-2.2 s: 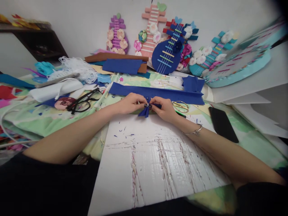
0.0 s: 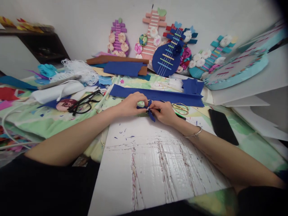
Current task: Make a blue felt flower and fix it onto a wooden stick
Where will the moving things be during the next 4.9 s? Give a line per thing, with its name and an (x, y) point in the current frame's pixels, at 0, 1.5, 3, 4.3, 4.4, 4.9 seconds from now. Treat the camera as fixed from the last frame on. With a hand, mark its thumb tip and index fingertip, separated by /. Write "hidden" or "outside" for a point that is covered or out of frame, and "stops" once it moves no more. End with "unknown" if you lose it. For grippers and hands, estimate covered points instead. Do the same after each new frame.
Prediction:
left hand: (147, 110)/(147, 107) (146, 101)/(149, 101) (146, 105)/(145, 102) (147, 103)/(144, 98) stops
right hand: (152, 110)/(149, 111) (150, 106)/(148, 109) (151, 107)/(150, 107) (178, 89)/(177, 87) (177, 87)/(175, 86) (169, 86)/(170, 87)

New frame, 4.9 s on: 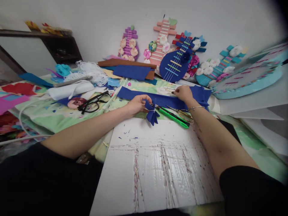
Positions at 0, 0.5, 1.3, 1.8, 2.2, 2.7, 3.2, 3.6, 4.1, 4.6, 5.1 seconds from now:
thin wooden stick: hidden (169, 91) (170, 91) (164, 90) (155, 90) (157, 97) (157, 98) (157, 100) (159, 100) (158, 100) (162, 100)

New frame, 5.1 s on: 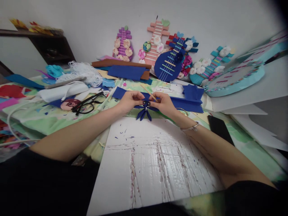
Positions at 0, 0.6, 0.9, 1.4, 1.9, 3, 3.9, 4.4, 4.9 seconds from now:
thin wooden stick: (157, 100) (152, 99) (155, 97) (152, 100) (155, 94) (152, 96) stops
left hand: (146, 103)/(143, 100) (147, 103)/(146, 100) (147, 101)/(147, 100) (146, 102)/(146, 99) (146, 101)/(145, 98) (145, 99)/(144, 96) (144, 95)/(141, 96) stops
right hand: (148, 104)/(151, 102) (149, 103)/(151, 104) (150, 99)/(152, 103) (155, 99)/(154, 104) (157, 93)/(156, 96) (163, 100)/(157, 99) (162, 99)/(156, 98) (157, 98)/(159, 102) (157, 96)/(160, 101)

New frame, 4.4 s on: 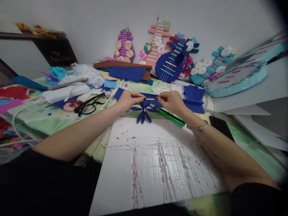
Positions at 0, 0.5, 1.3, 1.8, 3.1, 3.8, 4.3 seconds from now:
right hand: (158, 99)/(160, 103) (158, 97)/(161, 101) (159, 96)/(162, 100) (158, 96)/(161, 101) (149, 100)/(158, 107) stops

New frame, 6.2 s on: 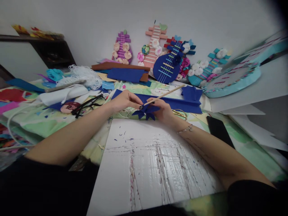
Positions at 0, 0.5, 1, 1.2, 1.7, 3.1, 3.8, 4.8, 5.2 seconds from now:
blue felt flower: (146, 111) (146, 113) (146, 114) (147, 115) (149, 116) (146, 113) (145, 113) (146, 111) (146, 109)
thin wooden stick: (164, 95) (164, 93) (167, 94) (167, 93) (167, 94) (161, 86) (163, 91) (167, 99) (167, 98)
left hand: (142, 108)/(143, 106) (142, 108)/(143, 105) (143, 109)/(143, 106) (144, 109)/(144, 106) (144, 110)/(144, 107) (143, 106)/(142, 102) (142, 108)/(142, 104) (143, 104)/(145, 100) (143, 104)/(143, 99)
right hand: (151, 103)/(147, 102) (147, 106)/(145, 106) (147, 107)/(146, 105) (147, 106)/(146, 105) (145, 108)/(145, 106) (147, 108)/(146, 107) (146, 107)/(146, 105) (148, 101)/(150, 101) (148, 101)/(149, 100)

